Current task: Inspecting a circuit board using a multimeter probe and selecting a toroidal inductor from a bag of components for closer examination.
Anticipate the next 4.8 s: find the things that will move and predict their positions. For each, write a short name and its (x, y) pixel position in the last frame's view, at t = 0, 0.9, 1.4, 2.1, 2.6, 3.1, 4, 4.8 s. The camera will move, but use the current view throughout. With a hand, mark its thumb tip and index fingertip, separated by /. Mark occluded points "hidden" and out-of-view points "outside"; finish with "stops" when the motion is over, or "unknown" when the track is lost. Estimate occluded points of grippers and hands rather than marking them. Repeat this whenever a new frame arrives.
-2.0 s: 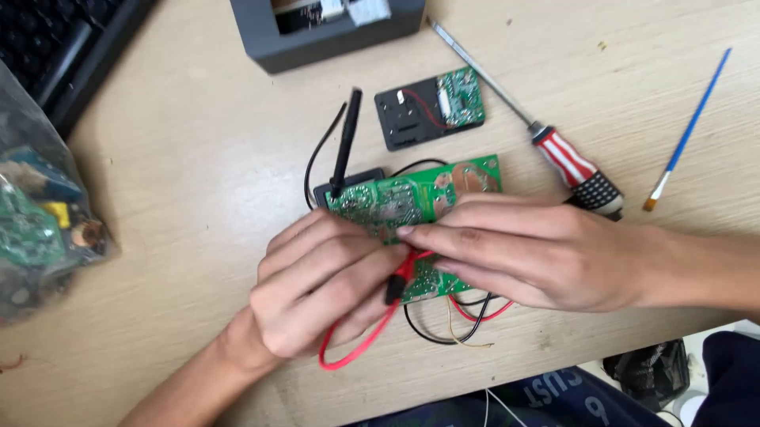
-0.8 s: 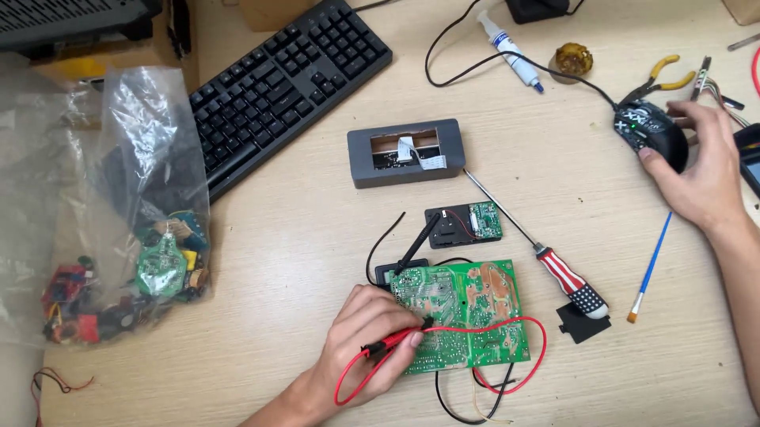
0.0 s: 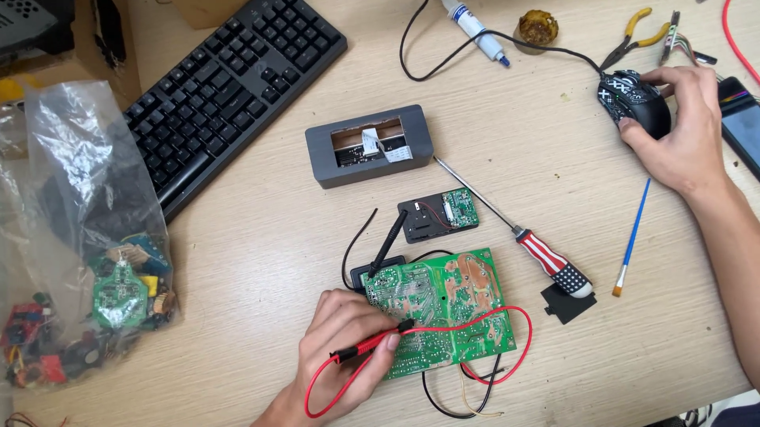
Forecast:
black patterned computer mouse: (634, 104) (612, 117) (626, 99) (602, 105) (617, 98) (607, 99) (616, 97) (620, 94)
right hand: (629, 125)/(648, 78) (608, 134)/(622, 91) (619, 116)/(633, 71) (596, 124)/(609, 88) (609, 114)/(626, 77) (600, 115)/(609, 82) (609, 122)/(620, 71) (622, 121)/(621, 68)

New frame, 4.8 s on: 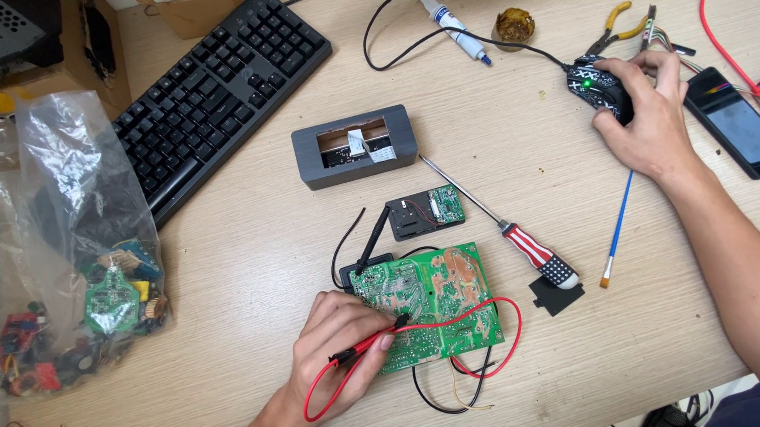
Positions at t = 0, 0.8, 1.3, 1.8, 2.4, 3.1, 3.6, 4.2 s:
red multimeter probe: (367, 343) (378, 356) (409, 352) (385, 346) (348, 302) (272, 269) (313, 296) (335, 297)
large green circuit board: (427, 307) (427, 307) (427, 307) (427, 307) (403, 272) stops
left hand: (391, 335)/(393, 323) (403, 346)/(397, 329) (440, 338)/(427, 323) (409, 333)/(404, 330) (371, 288)/(370, 287) (277, 259)/(301, 262) (330, 291)/(339, 280) (358, 285)/(350, 284)
right hand: (604, 115)/(600, 63) (603, 108)/(618, 61) (433, 327)/(426, 307) (434, 325)/(428, 311) (425, 332)/(392, 242) (425, 320)/(396, 240) (426, 320)/(398, 240) (442, 314)/(422, 222)

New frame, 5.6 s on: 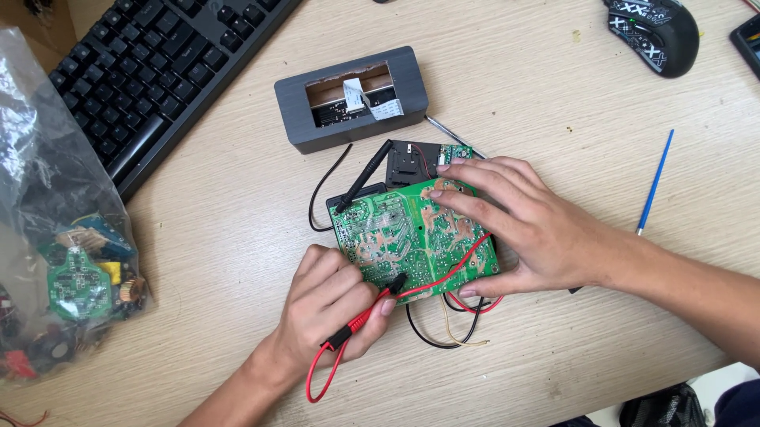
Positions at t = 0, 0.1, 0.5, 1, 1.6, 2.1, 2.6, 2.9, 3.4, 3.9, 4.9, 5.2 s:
red multimeter probe: (361, 316) (360, 315) (349, 304) (352, 297) (339, 287) (331, 279) (308, 260) (300, 257) (289, 257) (279, 260) stops
left hand: (390, 295)/(368, 305) (390, 294)/(368, 304) (379, 280)/(361, 295) (381, 277)/(364, 292) (367, 270)/(356, 290) (359, 265)/(346, 291) (335, 242)/(327, 275) (327, 237)/(325, 273) (314, 235)/(304, 268) (304, 235)/(288, 274) (325, 235)/(315, 263) (326, 236)/(317, 263)

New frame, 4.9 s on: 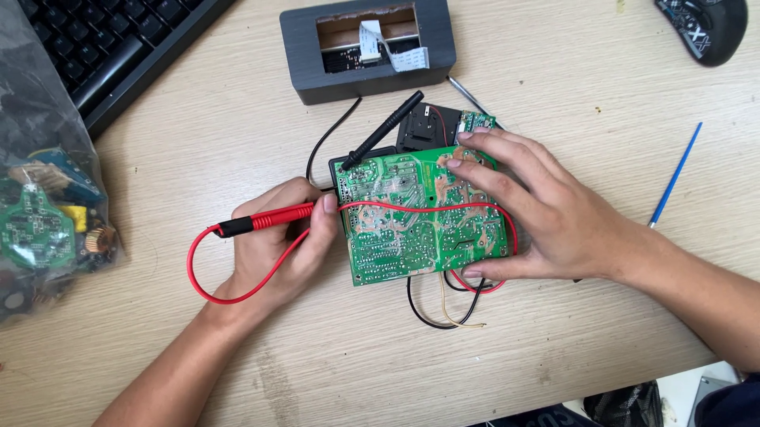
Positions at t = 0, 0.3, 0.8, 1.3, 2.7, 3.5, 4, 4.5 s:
red multimeter probe: (275, 218) (280, 218) (281, 224) (281, 231) (287, 262) (300, 242) (260, 213) (275, 220)
left hand: (331, 198)/(316, 228) (332, 199)/(318, 229) (332, 198)/(329, 216) (327, 203)/(317, 230) (351, 233)/(361, 219) (335, 222)/(331, 189) (308, 196)/(319, 194) (322, 201)/(333, 198)
right hand: (465, 276)/(453, 166) (464, 275)/(456, 166) (463, 279)/(455, 167) (463, 279)/(454, 169) (461, 287)/(454, 210) (545, 423)/(556, 407) (521, 229)/(490, 222) (465, 282)/(457, 166)

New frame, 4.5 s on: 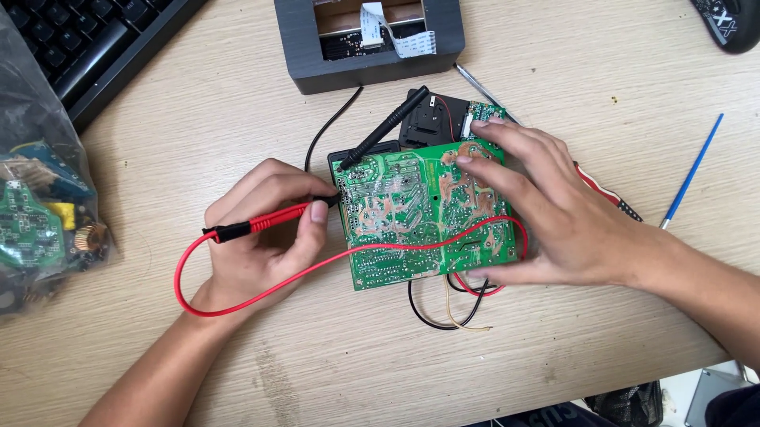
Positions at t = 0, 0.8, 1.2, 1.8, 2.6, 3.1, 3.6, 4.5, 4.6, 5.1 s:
red multimeter probe: (271, 219) (281, 221) (314, 239) (329, 240) (327, 249) (307, 252) (297, 243) (276, 215) (277, 217) (284, 224)
left hand: (320, 200)/(332, 195) (326, 203)/(337, 191) (357, 221)/(364, 199) (366, 227)/(375, 193) (363, 234)/(375, 200) (349, 235)/(356, 216) (345, 228)/(354, 218) (316, 195)/(325, 178) (317, 198)/(327, 182) (325, 203)/(328, 181)

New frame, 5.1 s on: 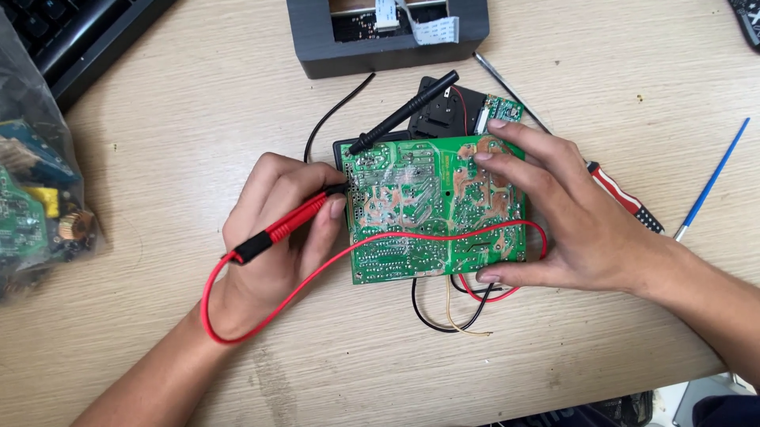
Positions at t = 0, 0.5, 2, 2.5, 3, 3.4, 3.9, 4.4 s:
red multimeter probe: (290, 222) (332, 226) (269, 212) (273, 217) (276, 216) (273, 217) (276, 221) (300, 232)
left hand: (335, 200)/(337, 176) (358, 202)/(368, 173) (337, 188)/(330, 186) (340, 190)/(333, 188) (341, 190)/(332, 177) (338, 191)/(334, 185) (339, 196)/(335, 196) (361, 207)/(354, 191)

